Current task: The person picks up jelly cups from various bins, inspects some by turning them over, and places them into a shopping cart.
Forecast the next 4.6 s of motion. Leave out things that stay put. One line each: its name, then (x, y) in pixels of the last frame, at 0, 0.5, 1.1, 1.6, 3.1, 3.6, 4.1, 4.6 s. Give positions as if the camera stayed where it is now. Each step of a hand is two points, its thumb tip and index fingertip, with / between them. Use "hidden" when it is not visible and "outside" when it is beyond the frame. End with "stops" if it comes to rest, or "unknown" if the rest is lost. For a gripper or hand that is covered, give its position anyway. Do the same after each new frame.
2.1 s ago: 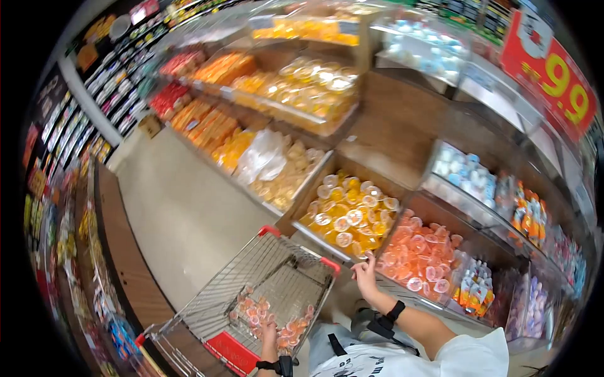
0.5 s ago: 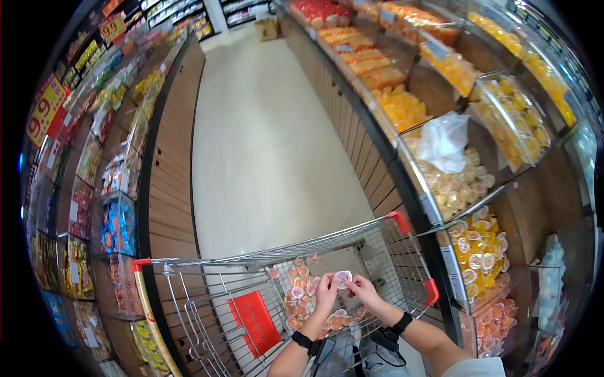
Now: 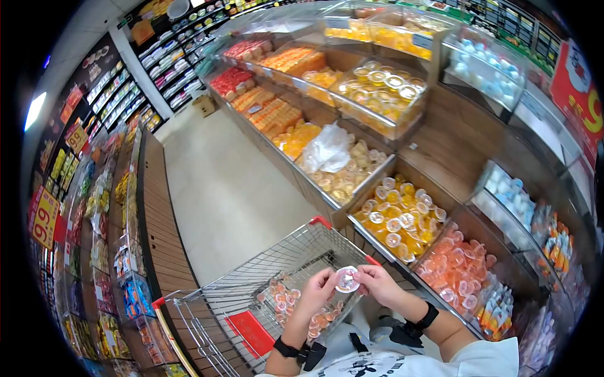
pink jelly cup: (346, 279) (450, 307) (449, 293) (444, 275) hidden hidden hidden hidden
pink jelly cup: hidden hidden hidden hidden hidden hidden (303, 311) (297, 290)
left hand: (336, 274)/(335, 282) (442, 302)/(438, 309) (449, 284)/(446, 292) (437, 283)/(436, 273) (302, 319)/(302, 318) (303, 321)/(304, 319) (302, 310)/(305, 310) (288, 286)/(287, 286)
right hand: (354, 275)/(359, 285) (462, 297)/(455, 306) (456, 290)/(451, 298) (445, 283)/(443, 283) (302, 309)/(306, 307) (311, 317)/(310, 312) (302, 309)/(301, 303) (311, 290)/(307, 283)

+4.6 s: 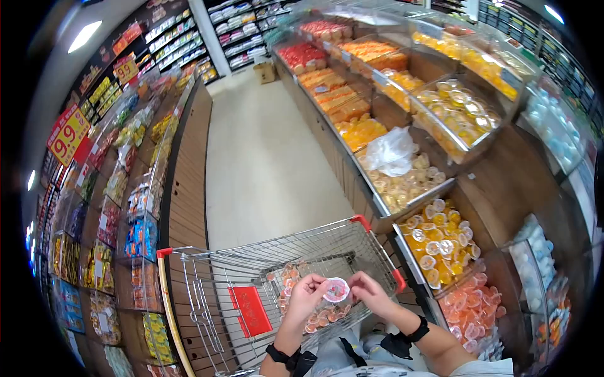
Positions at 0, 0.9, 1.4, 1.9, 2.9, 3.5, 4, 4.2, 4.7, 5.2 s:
pink jelly cup: (336, 289) (496, 350) (505, 358) (490, 332) hidden hidden hidden hidden hidden hidden
pink jelly cup: hidden hidden hidden hidden hidden hidden hidden hidden (307, 303) (301, 278)
left hand: (329, 283)/(327, 282) (503, 340)/(489, 349) (512, 346)/(503, 354) (495, 319)/(485, 328) (352, 316)/(353, 317) (298, 318)/(299, 319) (312, 313)/(311, 312) (314, 313)/(312, 311) (304, 299)/(304, 300) (295, 270)/(297, 277)
right hand: (351, 293)/(348, 285) (501, 352)/(485, 368) (507, 361)/outside (493, 339)/(481, 349) (477, 284)/(471, 286) (348, 310)/(348, 312) (318, 302)/(318, 300) (318, 307)/(318, 307) (307, 302)/(315, 304) (306, 275)/(309, 286)

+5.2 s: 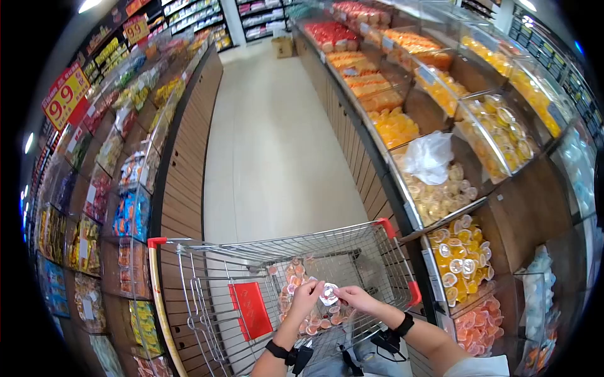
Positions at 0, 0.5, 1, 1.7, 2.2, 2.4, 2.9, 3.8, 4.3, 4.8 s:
pink jelly cup: (328, 294) (467, 361) outside (488, 348) (488, 320) hidden hidden hidden hidden hidden
pink jelly cup: hidden hidden hidden hidden hidden hidden hidden (305, 283) (307, 295) (325, 284)
left hand: (322, 285)/(322, 292) (475, 352)/(461, 364) (524, 371)/outside (489, 339)/(484, 343) (392, 339)/(391, 336) (371, 335)/(371, 332) (320, 328)/(322, 326) (294, 312)/(293, 311) (294, 308)/(296, 310) (315, 281)/(316, 288)
right hand: (335, 292)/(337, 304) (475, 355)/(461, 367) (518, 372)/outside (495, 351)/(484, 359) (488, 324)/(482, 326) (478, 322)/(475, 322) (405, 327)/(404, 324) (310, 284)/(307, 282) (308, 300)/(310, 293) (333, 292)/(333, 282)

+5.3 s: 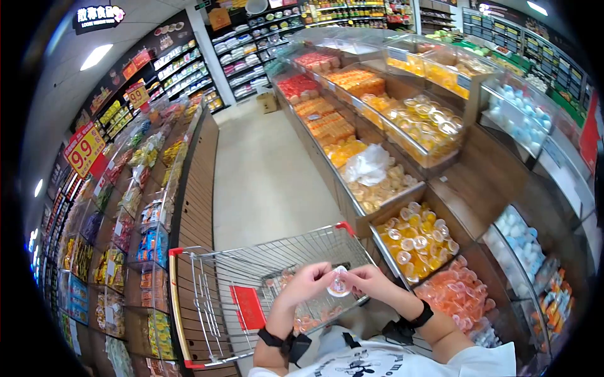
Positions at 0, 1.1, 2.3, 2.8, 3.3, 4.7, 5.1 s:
pink jelly cup: (339, 282) (455, 307) hidden hidden hidden hidden hidden
pink jelly cup: hidden hidden hidden hidden hidden (265, 260) (227, 293)
left hand: (335, 273)/(326, 281) (456, 291)/(453, 296) (333, 309)/(334, 307) (277, 315)/(279, 315) (279, 326)/(280, 328) (258, 260)/(259, 264) (221, 284)/(221, 291)
right hand: (344, 274)/(347, 289) (468, 309)/(457, 329) (456, 272)/(451, 277) (380, 288)/(378, 288) (331, 291)/(334, 293) (266, 258)/(264, 259) (231, 289)/(239, 294)

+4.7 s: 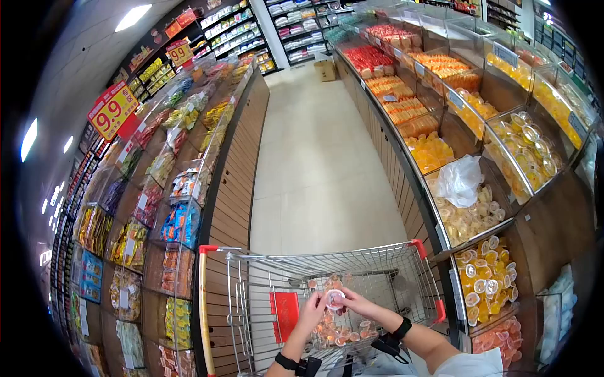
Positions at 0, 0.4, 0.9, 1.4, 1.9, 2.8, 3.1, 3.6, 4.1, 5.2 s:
pink jelly cup: (334, 299) (297, 375) outside outside outside hidden hidden hidden hidden hidden
left hand: (326, 298)/(324, 302) (288, 365)/(286, 368) outside outside outside (430, 347)/(427, 349) (378, 358)/(378, 359) (312, 356)/(311, 356) (311, 353)/(311, 355) (305, 348)/(306, 348)
right hand: (337, 299)/(332, 295) (305, 375)/outside outside outside outside (485, 348)/(483, 352) (482, 346)/(482, 349) (440, 365)/(447, 359) (343, 340)/(345, 335) (320, 301)/(321, 306)

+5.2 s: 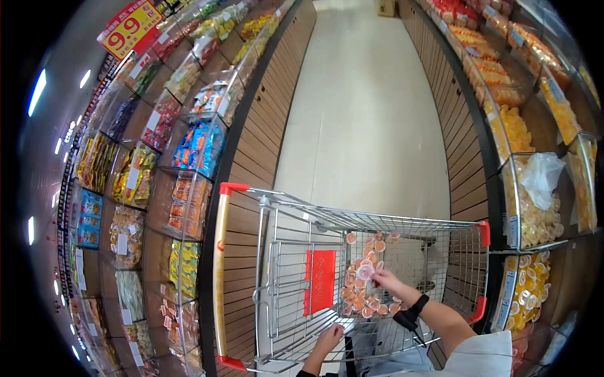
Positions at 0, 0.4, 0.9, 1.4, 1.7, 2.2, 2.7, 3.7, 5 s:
pink jelly cup: (365, 271) outside outside hidden hidden (522, 366) hidden hidden hidden
left hand: (340, 330)/(340, 329) outside outside unknown
right hand: (372, 275)/(371, 281) outside outside unknown

